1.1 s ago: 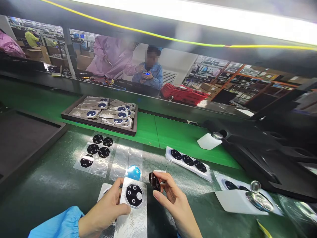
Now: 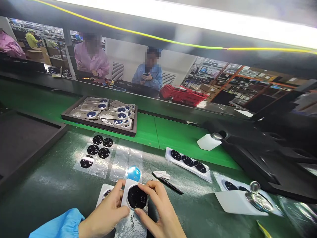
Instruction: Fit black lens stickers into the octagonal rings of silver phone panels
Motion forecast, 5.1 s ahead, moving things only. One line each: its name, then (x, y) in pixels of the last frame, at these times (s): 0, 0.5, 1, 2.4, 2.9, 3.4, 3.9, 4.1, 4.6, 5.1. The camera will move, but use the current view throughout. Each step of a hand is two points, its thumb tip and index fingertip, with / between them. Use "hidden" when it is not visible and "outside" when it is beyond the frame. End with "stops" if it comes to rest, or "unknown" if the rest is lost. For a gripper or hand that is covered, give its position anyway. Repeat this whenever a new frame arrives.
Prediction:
silver phone panel: (132, 216) (132, 216) (132, 217) (132, 222) (130, 221) (128, 221) (128, 220) (126, 217) (124, 218) (124, 219)
black lens sticker: (137, 197) (136, 198) (136, 199) (136, 202) (135, 201) (133, 199) stops
left hand: (128, 215)/(134, 190) (129, 216)/(135, 190) (129, 214)/(134, 190) (126, 214)/(127, 181) (129, 197)/(127, 181) (130, 192)/(133, 187) (130, 192)/(133, 192) (128, 187)/(132, 188) (139, 206)/(134, 191) (135, 202)/(137, 188)
right hand: (141, 207)/(137, 187) (139, 208)/(135, 188) (140, 209)/(136, 188) (138, 209)/(135, 189) (134, 207)/(135, 187) (141, 206)/(135, 189) (138, 206)/(136, 188) (144, 197)/(142, 181) (144, 194)/(137, 185) (145, 191)/(138, 186)

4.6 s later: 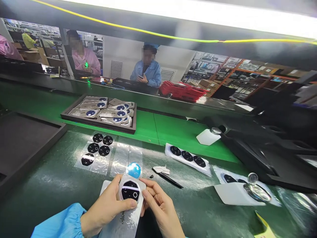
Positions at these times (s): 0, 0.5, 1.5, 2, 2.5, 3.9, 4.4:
silver phone panel: (125, 212) (125, 213) outside outside outside outside outside
black lens sticker: (130, 192) (132, 193) (21, 196) outside outside outside outside
silver phone panel: (105, 188) (105, 188) (105, 188) (105, 188) (105, 188) (105, 188) outside
left hand: (139, 200)/(134, 186) (135, 196)/(137, 183) (143, 211)/(133, 207) outside outside (109, 234)/(112, 195) (102, 226)/(107, 177)

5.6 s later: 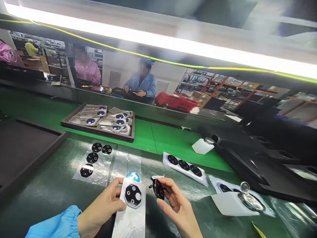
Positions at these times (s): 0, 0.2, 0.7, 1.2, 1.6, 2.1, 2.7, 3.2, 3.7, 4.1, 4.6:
silver phone panel: (131, 213) (134, 202) (133, 196) (132, 197) (132, 196) (133, 200) (136, 209) (136, 208) (138, 209) (138, 211) (137, 213)
black lens sticker: (158, 189) (158, 190) (155, 191) (155, 191) (155, 192) (154, 192) (139, 203) (139, 203) (140, 204) (139, 203) (137, 204)
left hand: (126, 209)/(132, 188) (127, 206)/(133, 183) (128, 202)/(132, 181) (127, 202)/(132, 181) (127, 202)/(132, 182) (128, 206)/(133, 185) (131, 218)/(138, 195) (131, 218)/(139, 196) (133, 218)/(140, 196) (130, 214)/(139, 192) (132, 200)/(135, 191)
right hand: (158, 197)/(158, 181) (159, 197)/(158, 184) (157, 199)/(155, 184) (157, 200)/(154, 185) (156, 200)/(154, 185) (154, 201)/(153, 185) (144, 218)/(139, 196) (145, 217)/(139, 197) (145, 218)/(139, 197) (142, 215)/(137, 195) (135, 212)/(135, 194)

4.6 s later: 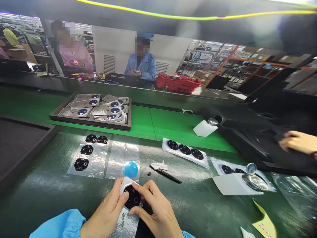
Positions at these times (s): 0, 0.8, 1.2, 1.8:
left hand: (128, 192)/(131, 181) (123, 186)/(128, 177) (127, 186)/(130, 182) (134, 201)/(133, 181)
right hand: (131, 203)/(131, 185) (134, 201)/(129, 189) (139, 187)/(133, 179) (140, 187)/(134, 182)

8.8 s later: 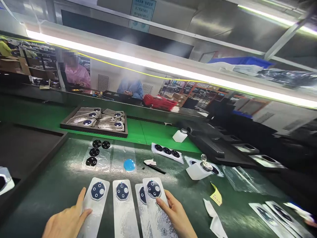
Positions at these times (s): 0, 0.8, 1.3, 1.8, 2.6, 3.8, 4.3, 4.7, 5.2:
silver phone panel: (93, 210) (88, 207) (88, 203) stops
silver phone panel: (124, 210) (112, 210) (113, 211) (110, 207) stops
silver phone panel: (144, 213) (127, 186) stops
silver phone panel: (159, 209) (147, 210) (158, 213) (154, 213) (150, 204) stops
left hand: (86, 207)/(86, 190) outside/(112, 214) outside/(117, 215) outside/(135, 224) (154, 226)/(154, 221) (89, 198)/(100, 193) (87, 194)/(96, 192) (87, 194)/(96, 190) (84, 197)/(96, 190)
right hand: (156, 196)/(153, 193) (148, 196)/(149, 204) (157, 200)/(159, 190) (159, 200)/(157, 195) (158, 198)/(150, 192) (122, 194)/(112, 188) (119, 195)/(112, 189) (119, 195)/(111, 190) (120, 192)/(112, 186)

